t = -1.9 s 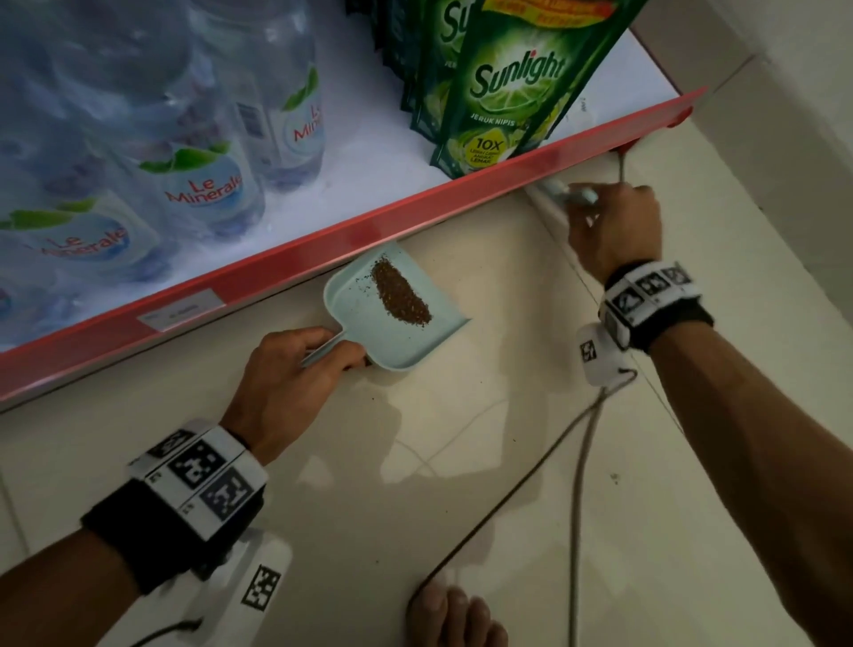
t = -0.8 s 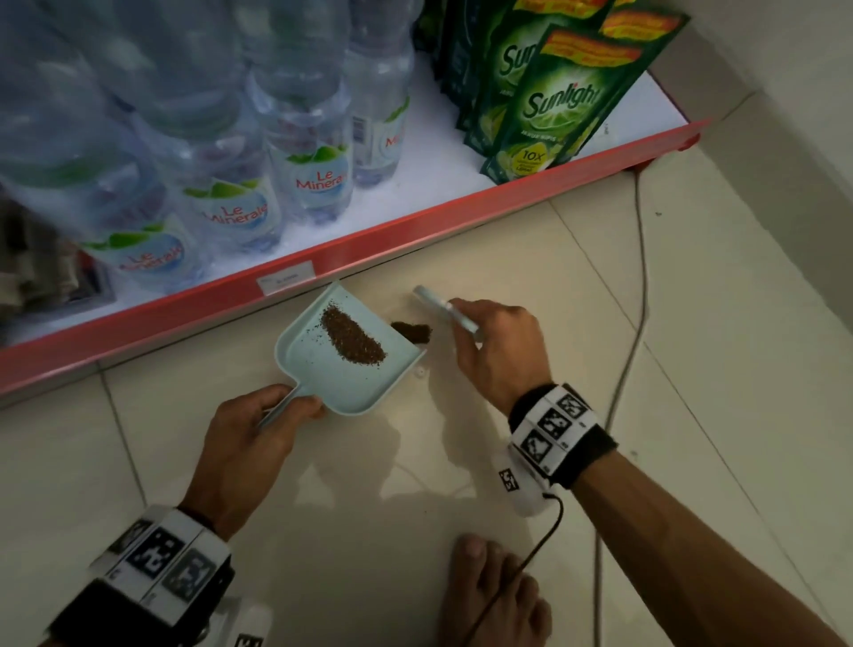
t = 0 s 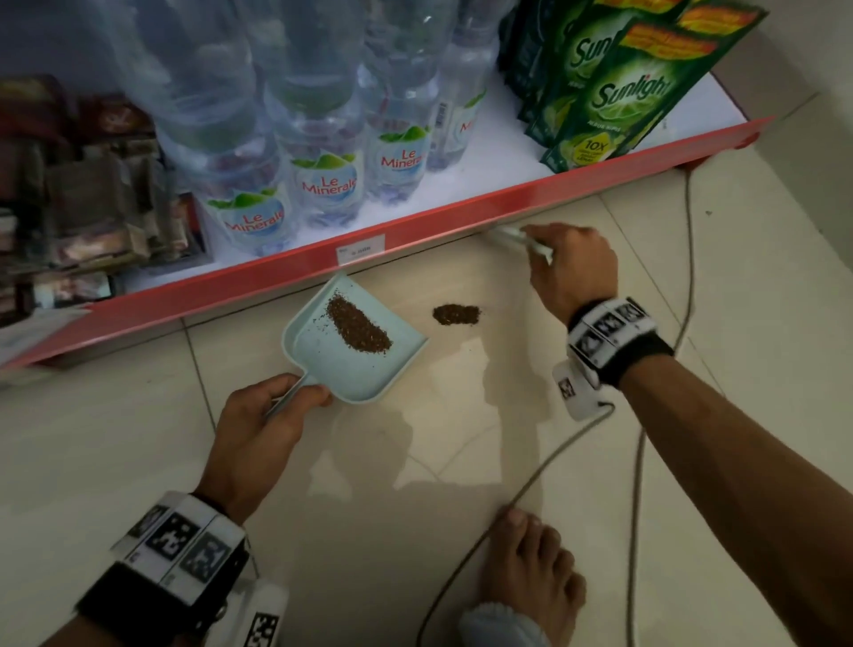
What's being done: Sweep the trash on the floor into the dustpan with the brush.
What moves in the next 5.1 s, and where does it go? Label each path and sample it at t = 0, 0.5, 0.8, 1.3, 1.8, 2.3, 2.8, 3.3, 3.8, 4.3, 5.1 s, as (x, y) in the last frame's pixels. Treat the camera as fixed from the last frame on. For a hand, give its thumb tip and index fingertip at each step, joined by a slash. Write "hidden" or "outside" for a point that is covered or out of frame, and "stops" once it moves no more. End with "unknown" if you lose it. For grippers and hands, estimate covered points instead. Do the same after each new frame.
light blue dustpan: (352, 341) (345, 352) (371, 353) (377, 357) (384, 368) (409, 370) (421, 367) (415, 372) (406, 374) (395, 387) (361, 415)
small light blue hand brush: (517, 240) (449, 303) (559, 261) (503, 271) (472, 326) (492, 294) (455, 322) (436, 339) (424, 355) (424, 268) (397, 328)
left hand: (321, 384)/(326, 404) (313, 399)/(322, 413) (337, 395)/(346, 410) (326, 385)/(333, 405) (356, 400)/(354, 421) (380, 399)/(369, 419) (396, 393)/(382, 414) (394, 398)/(381, 422) (393, 400)/(374, 428) (369, 422)/(358, 444) (329, 457)/(332, 475)
right hand: (531, 252)/(517, 239) (450, 308)/(442, 295) (563, 269)/(557, 271) (509, 285)/(512, 299) (496, 328)/(476, 315) (507, 301)/(503, 298) (468, 322)/(462, 325) (450, 340)/(445, 344) (433, 369)/(428, 365) (443, 270)/(435, 270) (402, 329)/(404, 327)

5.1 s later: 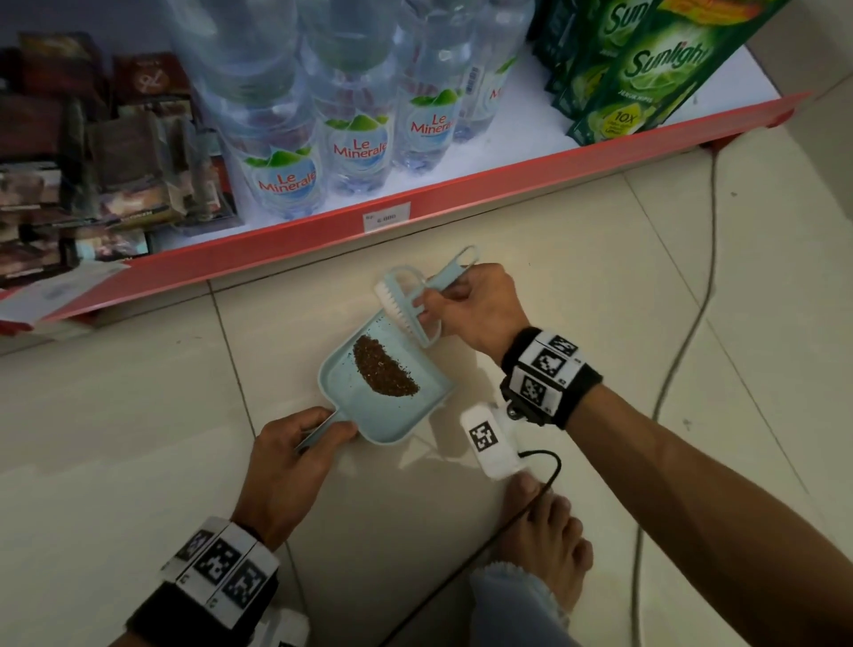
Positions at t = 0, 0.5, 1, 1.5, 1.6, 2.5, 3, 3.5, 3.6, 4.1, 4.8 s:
light blue dustpan: (382, 380) (408, 360) (421, 355) (393, 361) (397, 359) (424, 357) (446, 342) (440, 346) (440, 347) (434, 351) (427, 356)
small light blue hand brush: (418, 299) (551, 238) (494, 288) (470, 314) (494, 299) (526, 275) (485, 313) (476, 314) (491, 292) (491, 298) (468, 333)
left hand: (352, 419)/(354, 436) (378, 401)/(378, 411) (392, 390)/(386, 405) (361, 402)/(365, 415) (367, 397)/(368, 409) (395, 385)/(394, 399) (421, 364)/(411, 381) (418, 368)/(403, 394) (418, 368)/(404, 392) (413, 373)/(393, 408) (404, 378)/(380, 413)
right hand: (423, 300)/(425, 297) (558, 237)/(556, 238) (506, 297)/(495, 285) (477, 305)/(483, 315) (500, 292)/(505, 302) (532, 274)/(521, 264) (495, 312)/(497, 316) (480, 312)/(488, 324) (495, 295)/(498, 310) (497, 302)/(494, 307) (470, 320)/(471, 323)

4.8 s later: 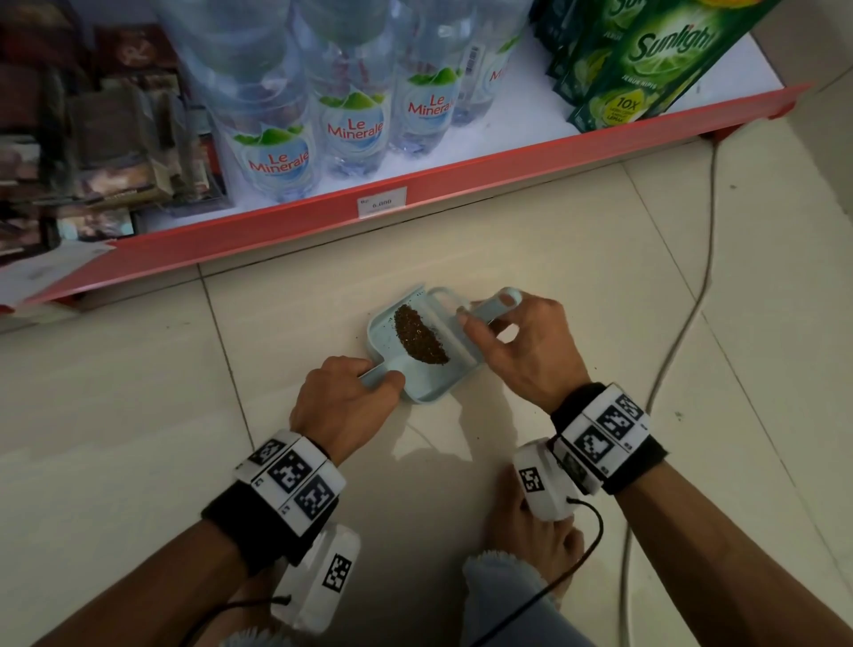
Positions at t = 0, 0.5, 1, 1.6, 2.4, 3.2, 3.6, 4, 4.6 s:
light blue dustpan: (421, 345) (412, 350) (404, 354) (396, 359) (353, 381) (339, 387) (333, 391) (370, 379) (378, 375)
small light blue hand brush: (464, 323) (451, 313) (463, 299) (474, 292) (377, 271) (380, 297) (449, 325) (474, 285) (452, 308)
left hand: (398, 367)/(374, 402) (390, 376)/(369, 411) (383, 377)/(365, 412) (372, 387)/(351, 422) (326, 421)/(322, 444) (309, 431)/(312, 455) (303, 434)/(305, 455) (342, 417)/(336, 442) (353, 407)/(346, 437)
right hand: (466, 309)/(467, 312) (451, 306)/(456, 313) (461, 300)/(469, 311) (475, 297)/(479, 295) (401, 279)/(370, 265) (404, 301)/(380, 290) (492, 332)/(450, 329) (483, 291)/(467, 276) (456, 311)/(451, 309)

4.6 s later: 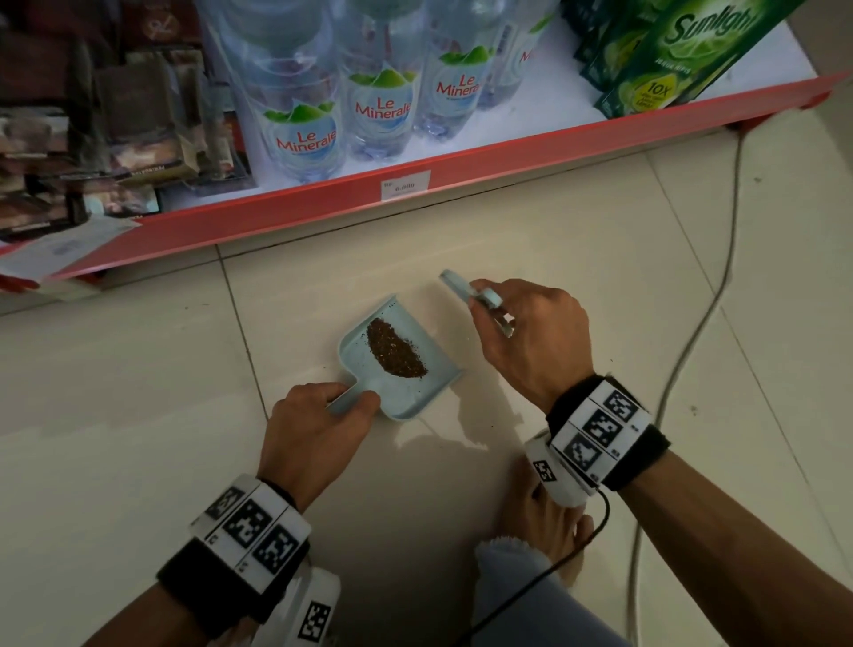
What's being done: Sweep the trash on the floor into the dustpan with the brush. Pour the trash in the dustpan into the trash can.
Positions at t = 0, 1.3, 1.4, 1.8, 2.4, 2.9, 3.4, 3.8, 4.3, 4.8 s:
light blue dustpan: (396, 360) (386, 368) (386, 369) (387, 364) (258, 338) outside outside outside hidden hidden
small light blue hand brush: (472, 295) (430, 310) (448, 283) (416, 340) (270, 275) outside outside hidden hidden hidden
left hand: (372, 391)/(362, 421) (360, 395)/(355, 423) (359, 396)/(355, 422) (362, 393)/(354, 419) (236, 399)/(248, 418) outside outside outside unknown
right hand: (477, 298)/(471, 296) (435, 310)/(436, 312) (451, 288)/(446, 281) (418, 332)/(423, 338) (276, 232)/(298, 290) outside outside unknown

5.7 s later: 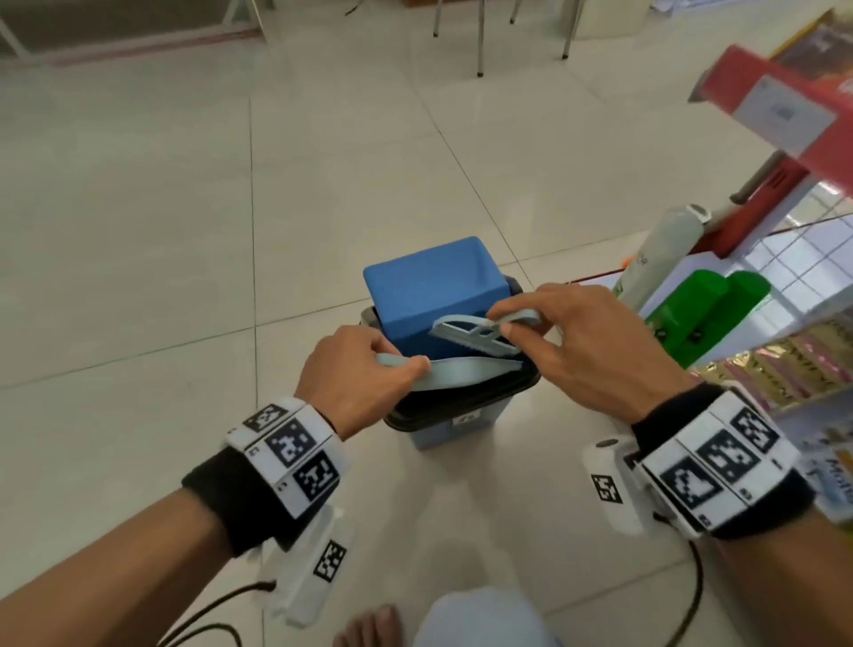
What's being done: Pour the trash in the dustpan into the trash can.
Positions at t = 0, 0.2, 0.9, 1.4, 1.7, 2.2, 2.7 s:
light blue dustpan: (453, 372) (453, 376) (463, 367) (452, 387) (406, 409) (282, 479) (328, 444)
small light blue hand brush: (480, 332) (483, 334) (474, 335) (458, 329) (387, 303) (281, 465) (336, 443)
blue trash can swing lid: (437, 291) (431, 291) (437, 290) (437, 300) (443, 334) stops
left hand: (430, 354)/(405, 368) (434, 357)/(406, 372) (450, 339)/(405, 360) (418, 371)/(400, 380) (332, 372)/(344, 372) (246, 408)/(248, 406) (307, 410)/(304, 411)
right hand: (504, 320)/(487, 310) (512, 325)/(494, 312) (508, 339)/(489, 318) (503, 337)/(494, 316) (433, 280)/(430, 272) (262, 407)/(270, 418) (332, 400)/(334, 401)

